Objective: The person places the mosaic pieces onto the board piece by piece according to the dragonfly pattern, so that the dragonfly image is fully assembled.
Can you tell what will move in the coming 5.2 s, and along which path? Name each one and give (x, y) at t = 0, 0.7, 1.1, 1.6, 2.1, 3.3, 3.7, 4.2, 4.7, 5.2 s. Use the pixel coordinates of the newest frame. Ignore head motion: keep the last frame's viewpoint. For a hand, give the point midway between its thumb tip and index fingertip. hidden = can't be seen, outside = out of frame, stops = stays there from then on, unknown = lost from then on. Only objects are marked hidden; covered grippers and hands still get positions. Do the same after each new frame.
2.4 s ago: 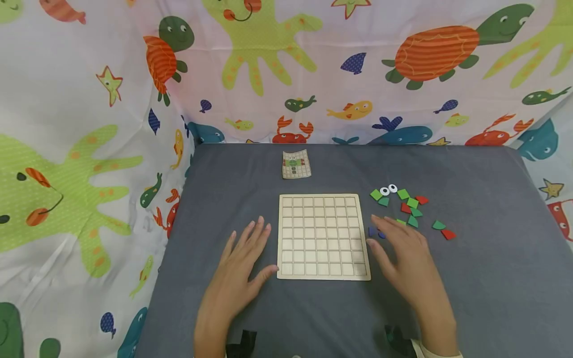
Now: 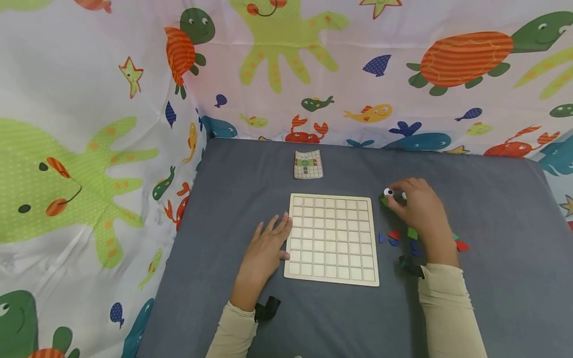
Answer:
white round eye piece: (389, 192) (334, 206) (323, 211) stops
right hand: (389, 194) (335, 207) (325, 212) (322, 211) (320, 212) (323, 213) (342, 205) (389, 190) (411, 194) (410, 194)

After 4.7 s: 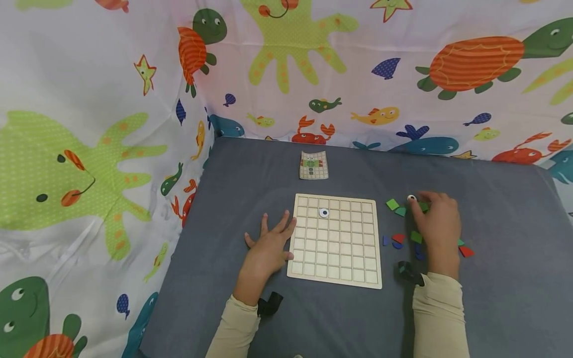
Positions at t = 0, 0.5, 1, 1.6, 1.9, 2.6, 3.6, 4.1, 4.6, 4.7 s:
white round eye piece: (412, 198) (411, 198) (411, 198) (407, 196) (395, 196) (363, 203) (337, 212) stops
right hand: (416, 197) (416, 198) (413, 199) (408, 197) (398, 197) (365, 203) (337, 213) stops

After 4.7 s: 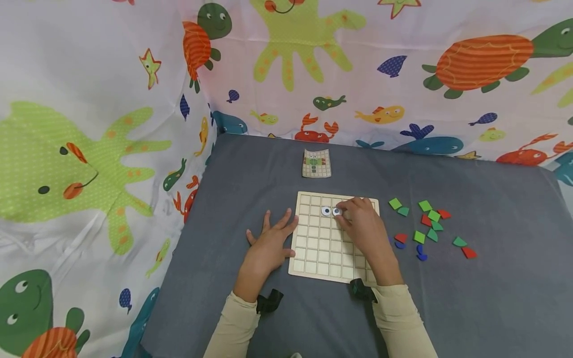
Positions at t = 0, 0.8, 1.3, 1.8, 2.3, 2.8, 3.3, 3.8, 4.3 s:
right hand: (337, 214) (338, 214) (337, 214) (338, 214) (359, 207) (385, 204) (401, 205) stops

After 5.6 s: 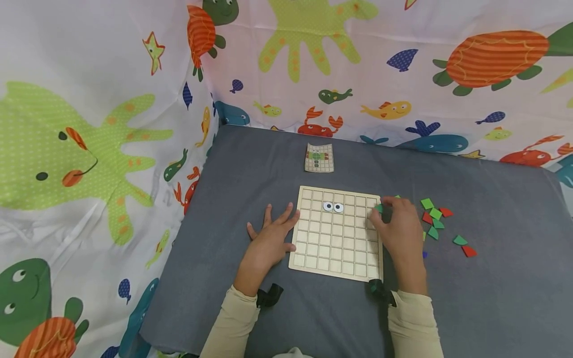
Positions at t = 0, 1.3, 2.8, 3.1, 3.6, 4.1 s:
dark green quarter-circle piece: (381, 208) (331, 217) stops
right hand: (379, 206) (331, 215) (327, 219) (325, 220) (326, 220) (336, 217)

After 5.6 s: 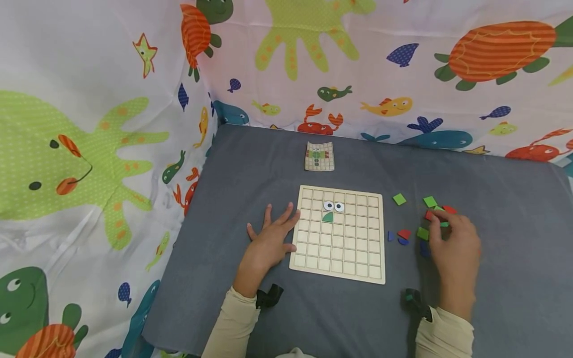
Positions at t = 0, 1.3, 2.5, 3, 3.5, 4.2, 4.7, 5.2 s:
dark green quarter-circle piece: hidden (436, 230) (433, 231) (432, 228) (403, 221) (395, 213) (376, 214) (357, 216)
right hand: (435, 215) (437, 230) (431, 232) (431, 227) (400, 221) (394, 215) (375, 217) (356, 218)

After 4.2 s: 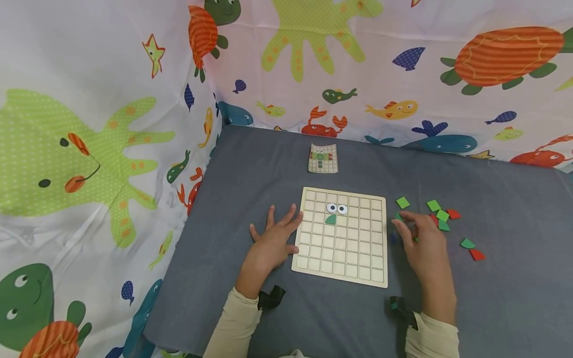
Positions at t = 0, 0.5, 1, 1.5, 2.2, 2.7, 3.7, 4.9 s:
dark green quarter-circle piece: (398, 217) (380, 217) (360, 219) (348, 221) (342, 220) stops
right hand: (397, 219) (379, 220) (359, 221) (348, 222) (341, 224) (340, 222) (342, 223) (403, 218)

